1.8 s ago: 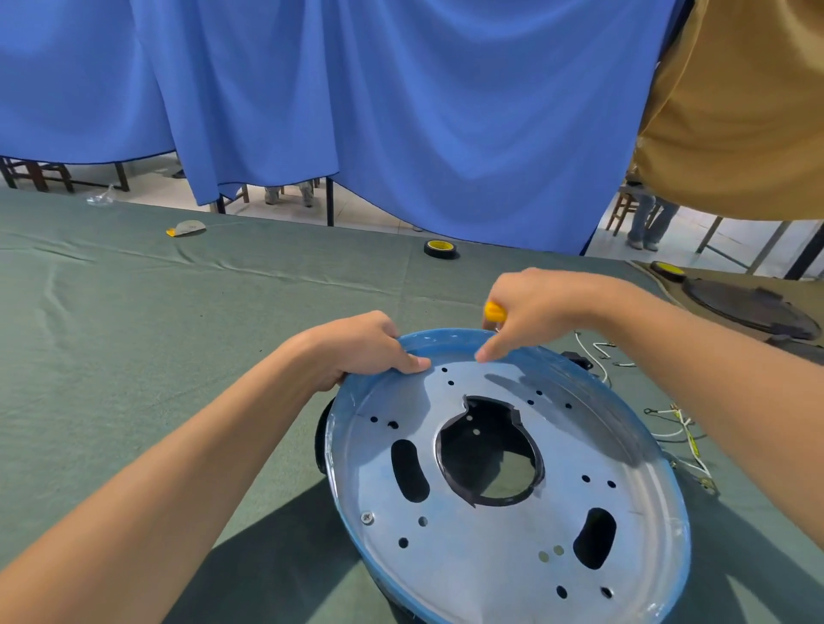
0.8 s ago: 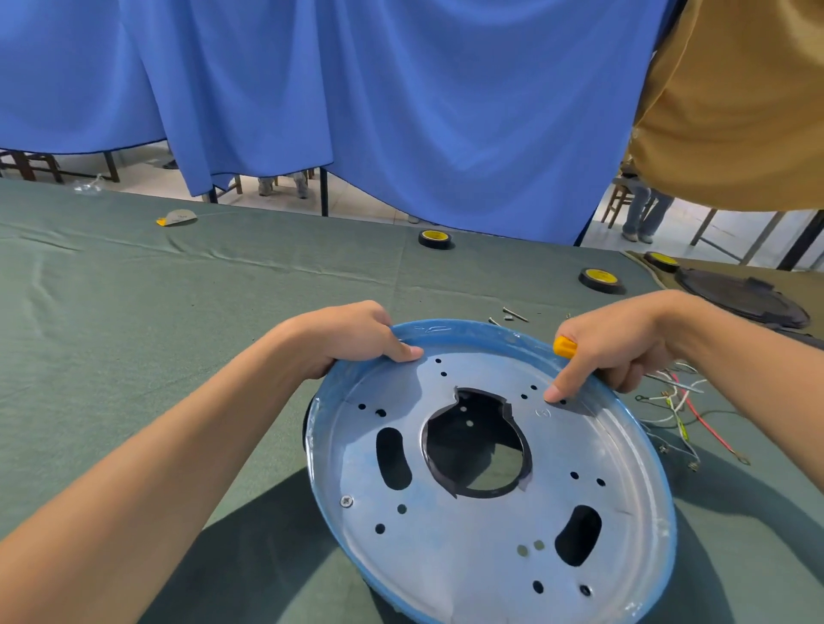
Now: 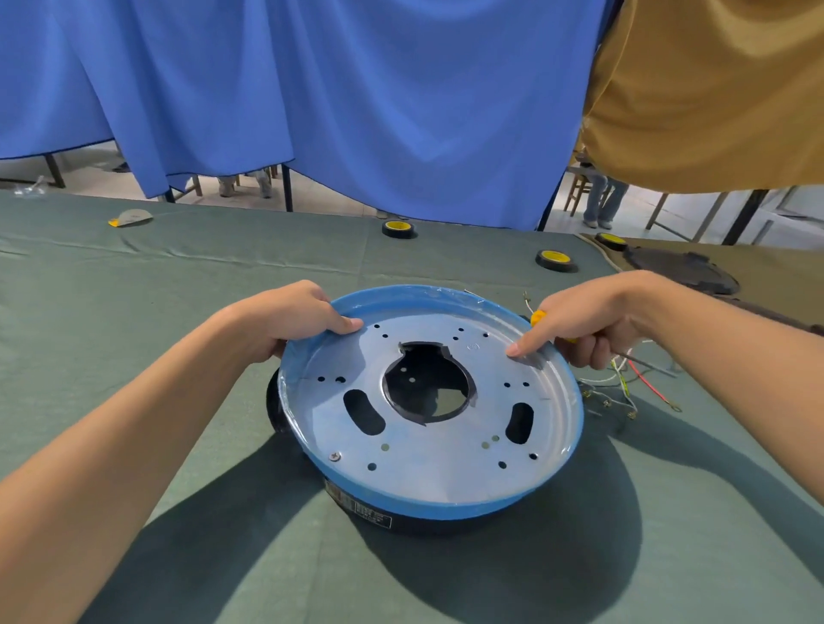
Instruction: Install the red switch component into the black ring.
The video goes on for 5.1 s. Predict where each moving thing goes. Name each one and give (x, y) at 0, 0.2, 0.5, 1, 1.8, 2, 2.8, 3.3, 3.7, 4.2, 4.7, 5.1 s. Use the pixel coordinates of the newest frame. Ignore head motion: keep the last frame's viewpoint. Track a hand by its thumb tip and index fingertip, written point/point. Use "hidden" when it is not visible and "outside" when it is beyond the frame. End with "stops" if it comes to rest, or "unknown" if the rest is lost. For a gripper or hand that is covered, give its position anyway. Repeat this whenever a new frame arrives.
blue metal pan with black ring base: (429, 404) (435, 391) (440, 379) (447, 376) (446, 388) (444, 394) (445, 397) (451, 397) stops
yellow-handled screwdriver: (541, 320) (535, 302) (526, 286) (529, 282) (527, 292) (528, 307) (431, 263) (370, 228) (358, 236) (359, 240) (355, 241) (350, 240)
left hand: (366, 327)/(343, 338) (362, 321)/(343, 336) (349, 318)/(339, 333) (346, 320)/(354, 324) (354, 316)/(358, 328) (353, 320)/(357, 333) (353, 329)/(355, 338) (349, 297)/(362, 321) (340, 295)/(359, 322) (343, 294)/(359, 321) stops
right hand: (508, 360)/(536, 378) (502, 333)/(526, 345) (492, 312)/(517, 319) (492, 310)/(519, 315) (510, 324)/(538, 310) (516, 340)/(537, 325) (395, 246)/(393, 255) (359, 194)/(371, 186) (347, 201)/(356, 186) (347, 212)/(354, 194) (344, 214)/(348, 199) (343, 218)/(330, 207)

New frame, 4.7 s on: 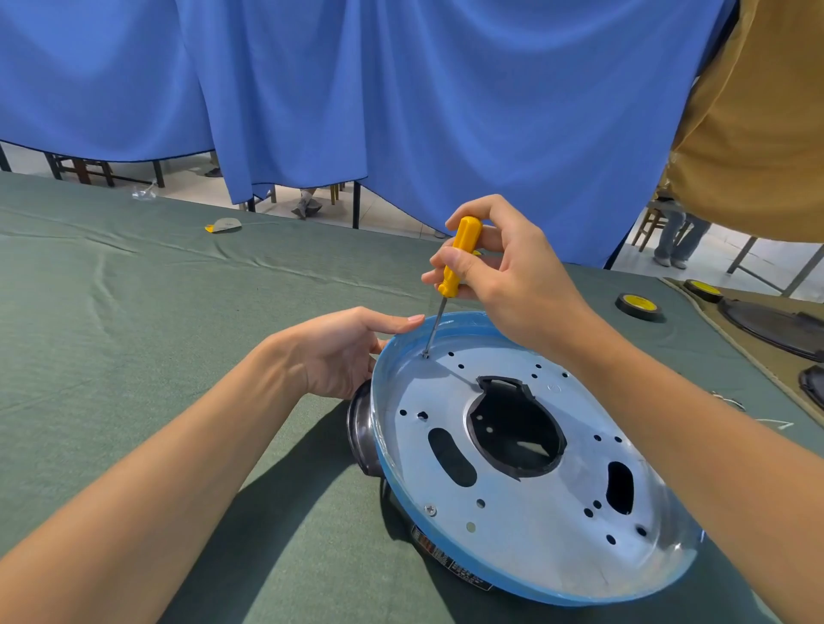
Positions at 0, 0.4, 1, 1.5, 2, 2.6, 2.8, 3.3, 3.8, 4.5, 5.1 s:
right hand: (444, 251)/(449, 236) (441, 255)/(432, 243) (439, 249)/(471, 254) (414, 253)/(438, 252) (423, 275)/(435, 246) (402, 249)/(444, 250) (431, 289)/(434, 269) (410, 257)/(445, 262) (432, 287)/(444, 270) (419, 265)/(442, 259) (449, 263)/(477, 280)

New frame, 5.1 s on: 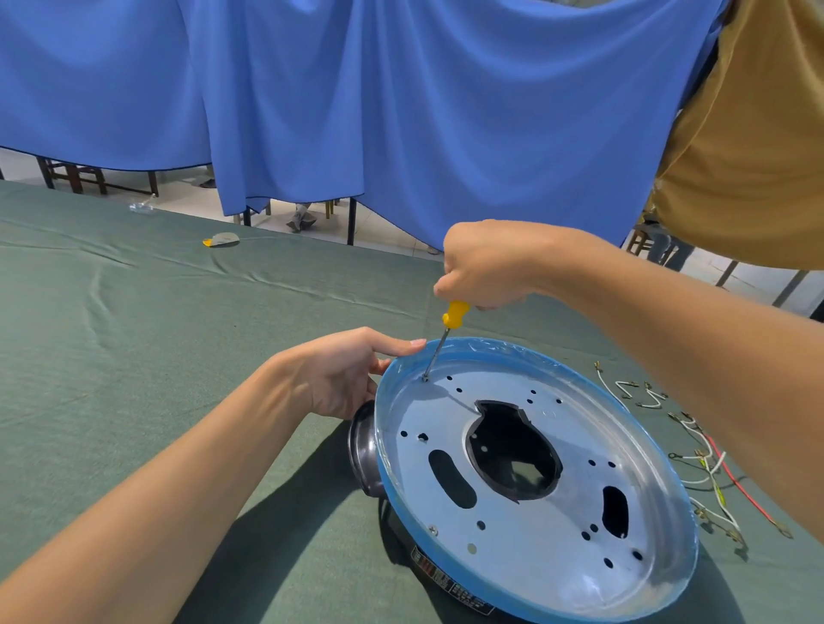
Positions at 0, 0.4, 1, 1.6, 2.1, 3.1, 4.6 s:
yellow-handled screwdriver: (453, 315) (448, 311) (440, 316) (436, 327) (450, 312) (432, 330) (427, 353)
left hand: (430, 356)/(422, 376) (428, 354)/(424, 372) (429, 354)/(422, 374) (428, 353)/(419, 373) (433, 359)/(419, 378) (440, 382)/(442, 374) (436, 378)/(433, 379)
right hand: (447, 287)/(474, 304) (453, 323)/(463, 315) (436, 327)/(473, 313) (432, 310)/(440, 301) (432, 294)/(454, 308) (438, 296)/(440, 317) (414, 326)/(442, 310)

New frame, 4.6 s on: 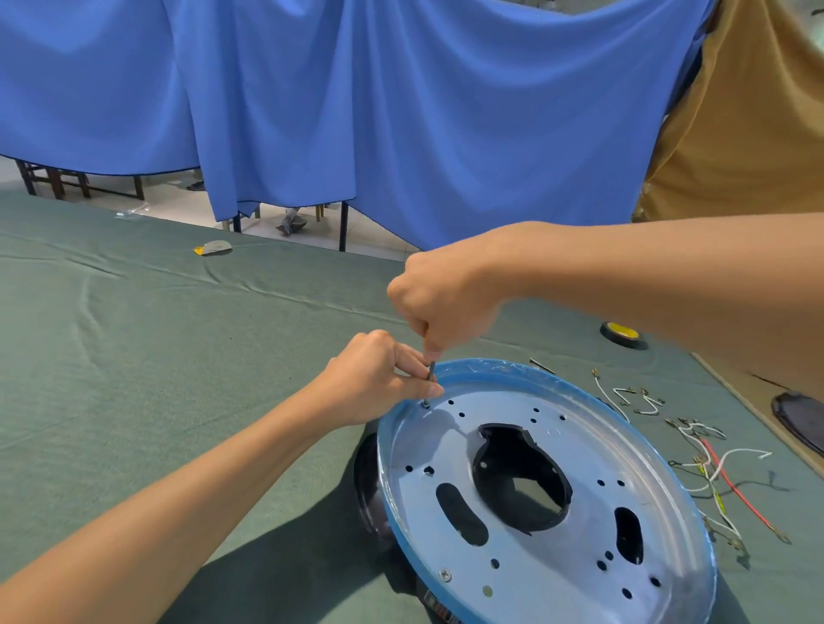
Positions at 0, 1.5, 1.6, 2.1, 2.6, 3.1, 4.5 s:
yellow-handled screwdriver: (431, 368) (449, 337) (448, 336) (440, 335) (444, 338) (444, 334) (451, 340)
right hand: (417, 340)/(447, 326) (430, 316)/(453, 331) (427, 324)/(455, 328) (413, 305)/(456, 326) (414, 315)/(454, 333) (422, 337)/(431, 335) (416, 308)/(456, 314)

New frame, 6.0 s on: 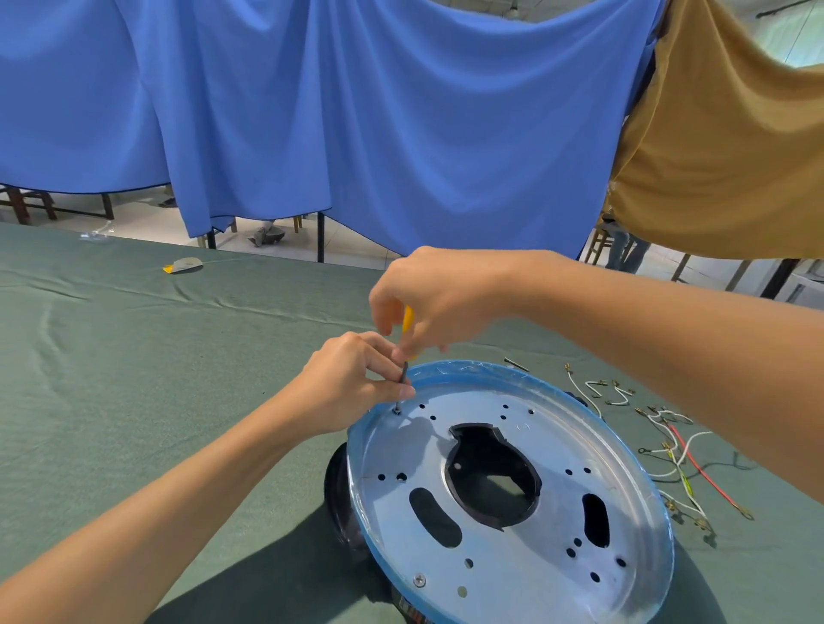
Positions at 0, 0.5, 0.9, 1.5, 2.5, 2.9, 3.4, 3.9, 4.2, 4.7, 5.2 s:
yellow-handled screwdriver: (408, 337) (411, 345) (418, 348) (408, 348) (408, 344) (410, 345) (415, 348) (406, 350) (418, 348) (405, 331) (470, 276)
left hand: (413, 390)/(414, 388) (418, 393)/(413, 394) (420, 393)/(413, 391) (419, 396)/(414, 399) (415, 392)/(418, 392) (418, 394)/(416, 396) (419, 393)/(414, 388) (421, 401)/(415, 398) (419, 397)/(415, 387) (412, 392)/(405, 398) (410, 396)/(396, 422)
right hand: (387, 342)/(400, 340) (386, 320)/(423, 328) (389, 321)/(416, 325) (380, 323)/(420, 329) (387, 320)/(413, 321) (385, 318)/(420, 329) (389, 333)/(411, 334) (370, 332)/(402, 324) (369, 320)/(409, 315) (373, 335)/(399, 322) (456, 255)/(475, 274)

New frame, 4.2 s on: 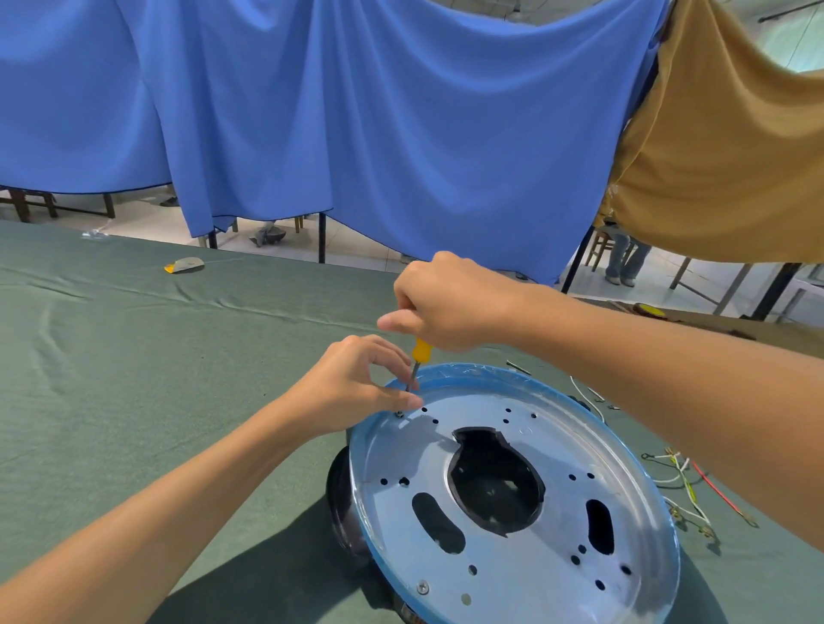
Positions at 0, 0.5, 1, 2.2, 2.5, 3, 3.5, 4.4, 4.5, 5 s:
blue metal pan with black ring base: (511, 503) (512, 503) (510, 505) (498, 503) (495, 502) (482, 459) (456, 330) (399, 410) (394, 411) (394, 417)
yellow-handled screwdriver: (421, 351) (408, 334) (474, 279) (585, 412) (585, 411) (625, 388) (683, 384) (647, 396) (636, 399) (602, 413)
left hand: (421, 400)/(418, 390) (414, 395)/(407, 401) (412, 400)/(398, 425) (404, 410)/(405, 426) (401, 413)/(401, 425) (394, 364)/(395, 373) (402, 213)/(428, 205) (374, 423)/(421, 411) (372, 426)/(417, 413) (393, 488)/(398, 425)
right hand: (371, 322)/(412, 317) (376, 338)/(402, 325) (460, 258)/(479, 277) (591, 389)/(593, 407) (592, 389)/(592, 407) (647, 376)/(640, 382) (703, 366)/(719, 381) (663, 379)/(669, 391) (650, 382)/(655, 393) (612, 395)/(617, 406)

